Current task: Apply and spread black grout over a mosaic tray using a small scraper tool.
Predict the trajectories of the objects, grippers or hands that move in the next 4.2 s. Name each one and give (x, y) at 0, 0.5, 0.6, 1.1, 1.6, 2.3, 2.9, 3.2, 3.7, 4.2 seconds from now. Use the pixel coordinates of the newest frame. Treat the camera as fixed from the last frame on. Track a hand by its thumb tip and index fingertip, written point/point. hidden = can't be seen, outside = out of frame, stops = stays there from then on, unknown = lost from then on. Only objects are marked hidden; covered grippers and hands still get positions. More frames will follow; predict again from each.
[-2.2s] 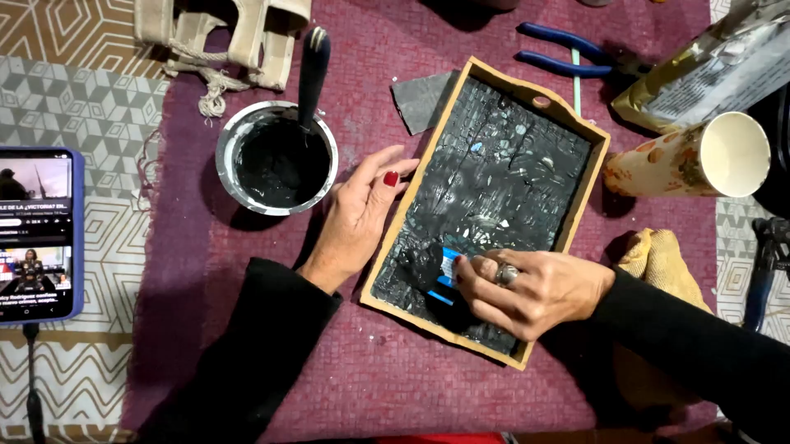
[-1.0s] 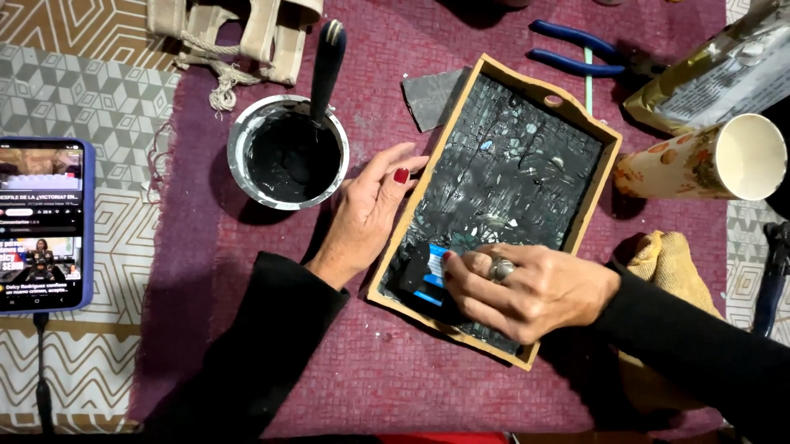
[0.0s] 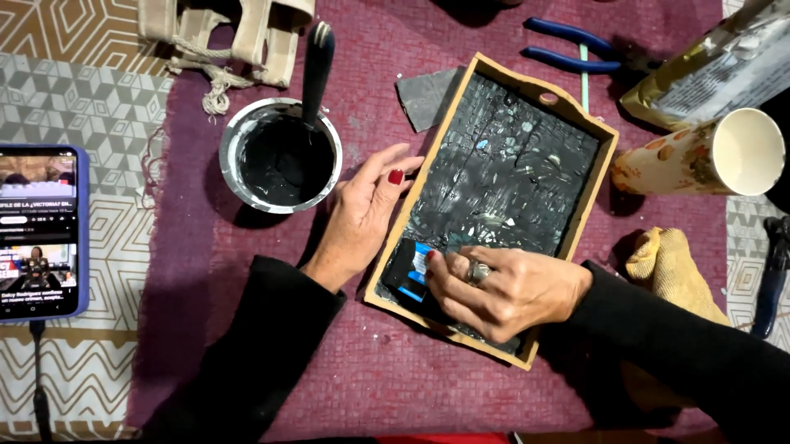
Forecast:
small blue scraper card: (410, 271) (416, 257) (415, 257) (422, 245) (437, 227) (433, 244) (412, 275) (404, 281) (410, 278) (400, 282)
left hand: (397, 174)/(410, 147) (397, 174)/(409, 148) (396, 175)/(409, 148) (397, 173)/(411, 148) (398, 174)/(414, 148) (395, 188)/(409, 145) stops
right hand: (450, 287)/(429, 281) (455, 275)/(436, 265) (450, 275)/(436, 264) (456, 265)/(446, 259) (472, 254)/(462, 244) (451, 271)/(451, 265) (438, 298)/(434, 296) (438, 304)/(428, 302) (443, 292)/(431, 293) (434, 291)/(420, 299)

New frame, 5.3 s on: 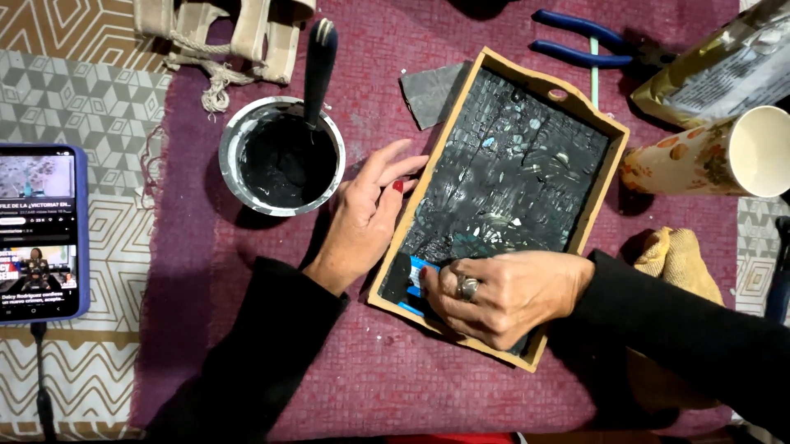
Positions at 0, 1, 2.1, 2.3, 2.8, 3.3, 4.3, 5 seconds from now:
wooden mosaic tray: (499, 207) (499, 207) (499, 207) (499, 207) (492, 213) (506, 277) (523, 286) (517, 284)
small blue scraper card: (406, 284) (439, 246) (564, 113) (535, 93) (528, 104) (613, 236) (538, 270) (487, 180)
left hand: (394, 184)/(411, 138) (399, 189)/(421, 141) (455, 406)/(457, 356) (448, 371)/(447, 324) (444, 358)/(440, 302) (361, 322)/(377, 292) (395, 206)/(414, 203) (401, 200)/(417, 198)
right hand: (452, 302)/(438, 299) (470, 262)/(461, 257) (587, 128)/(588, 133) (574, 106)/(565, 101) (567, 97)/(555, 102) (666, 244)/(655, 249) (570, 288)/(563, 283) (492, 207)/(496, 213)

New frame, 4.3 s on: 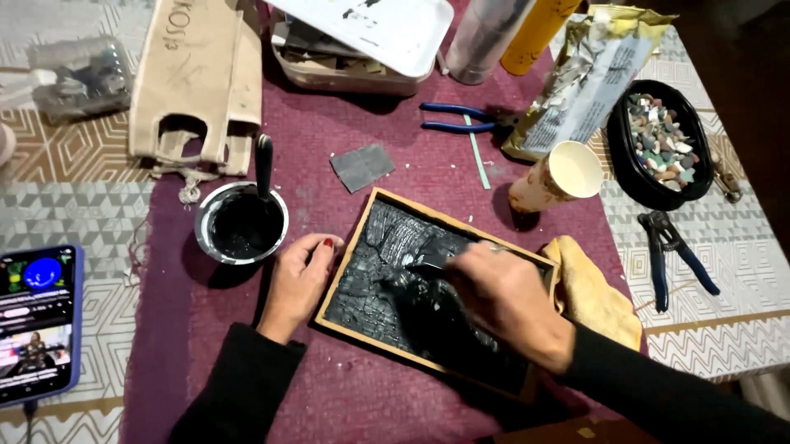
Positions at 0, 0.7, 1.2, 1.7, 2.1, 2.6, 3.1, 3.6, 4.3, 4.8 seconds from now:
small blue scraper card: (428, 269) (388, 218) (382, 222) (380, 231) (385, 230) (388, 220) (383, 217) (381, 222) (372, 246) (361, 270)
right hand: (453, 277)/(447, 274) (395, 235)/(401, 240) (387, 238)/(395, 245) (389, 246)/(396, 254) (401, 249)/(407, 252) (391, 240)/(396, 247) (387, 234)/(388, 237) (387, 239)/(391, 245) (376, 268)/(381, 271) (374, 302)/(376, 300)

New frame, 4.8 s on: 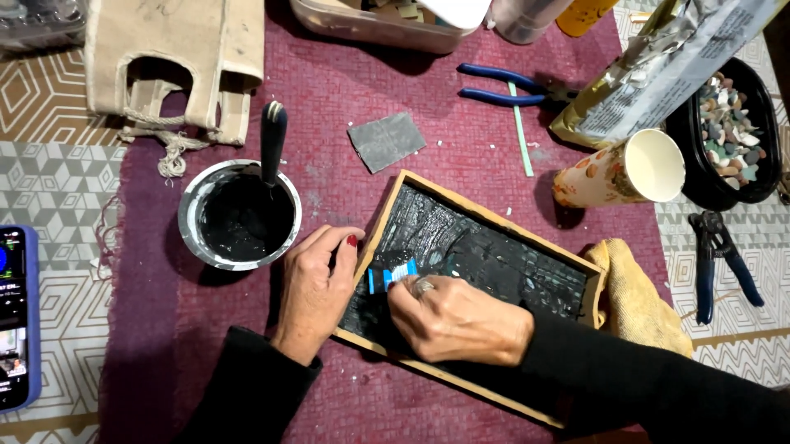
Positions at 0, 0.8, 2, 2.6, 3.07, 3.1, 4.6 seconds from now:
small blue scraper card: (391, 271) (410, 263) (402, 231) (405, 236) (414, 238) (418, 239) (403, 241)
right hand: (407, 312)/(408, 308) (418, 287)/(414, 284) (427, 246)/(424, 238) (438, 254)/(424, 244) (449, 258)/(434, 246) (455, 259)/(438, 246) (438, 258)/(418, 247)

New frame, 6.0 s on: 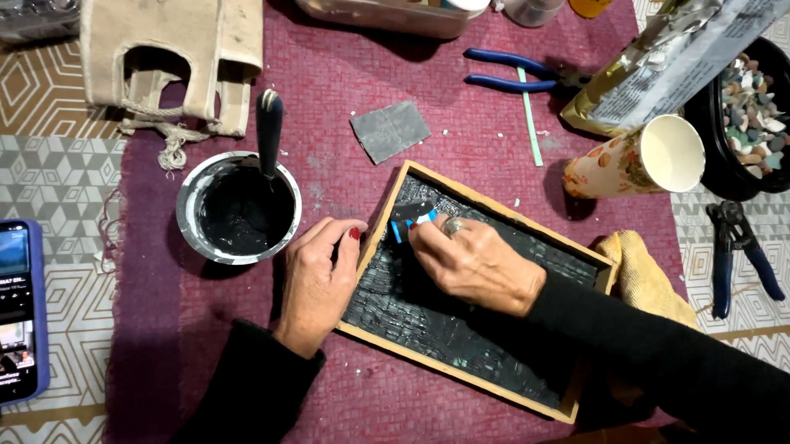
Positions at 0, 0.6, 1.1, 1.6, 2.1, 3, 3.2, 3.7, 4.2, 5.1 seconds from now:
small blue scraper card: (413, 221) (396, 256) (402, 254) (392, 263) (393, 266) (394, 263) (408, 252) (391, 269) (377, 293) (379, 301)
right hand: (415, 243)/(420, 243) (402, 285)/(400, 282) (409, 280)/(408, 273) (399, 290)/(401, 289) (404, 294)/(403, 288) (399, 293)/(398, 287) (417, 276)/(415, 270) (406, 305)/(394, 284) (397, 332)/(378, 306) (404, 329)/(380, 313)

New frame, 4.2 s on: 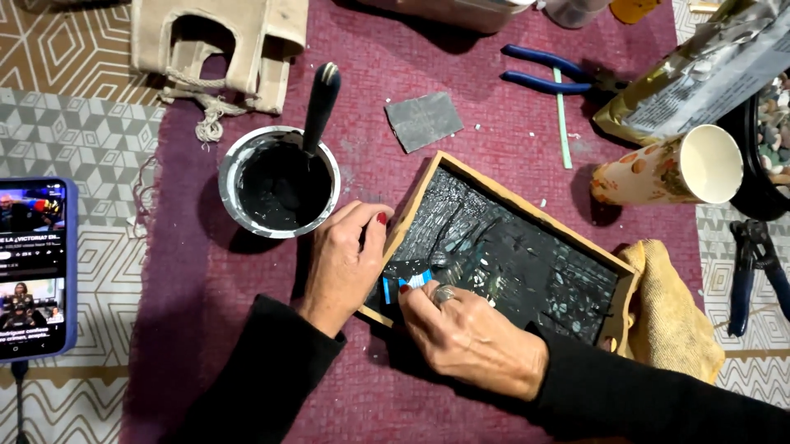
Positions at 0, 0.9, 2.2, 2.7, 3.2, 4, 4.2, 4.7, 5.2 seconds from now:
small blue scraper card: (406, 280) (407, 288) (426, 284) (398, 292) (456, 242) (451, 202) (450, 196) stops
right hand: (423, 319)/(406, 293) (430, 318)/(407, 300) (452, 306)/(440, 295) (419, 314)/(418, 306) (478, 249)/(474, 248) (487, 223)/(472, 210) (482, 212)/(466, 202) stops

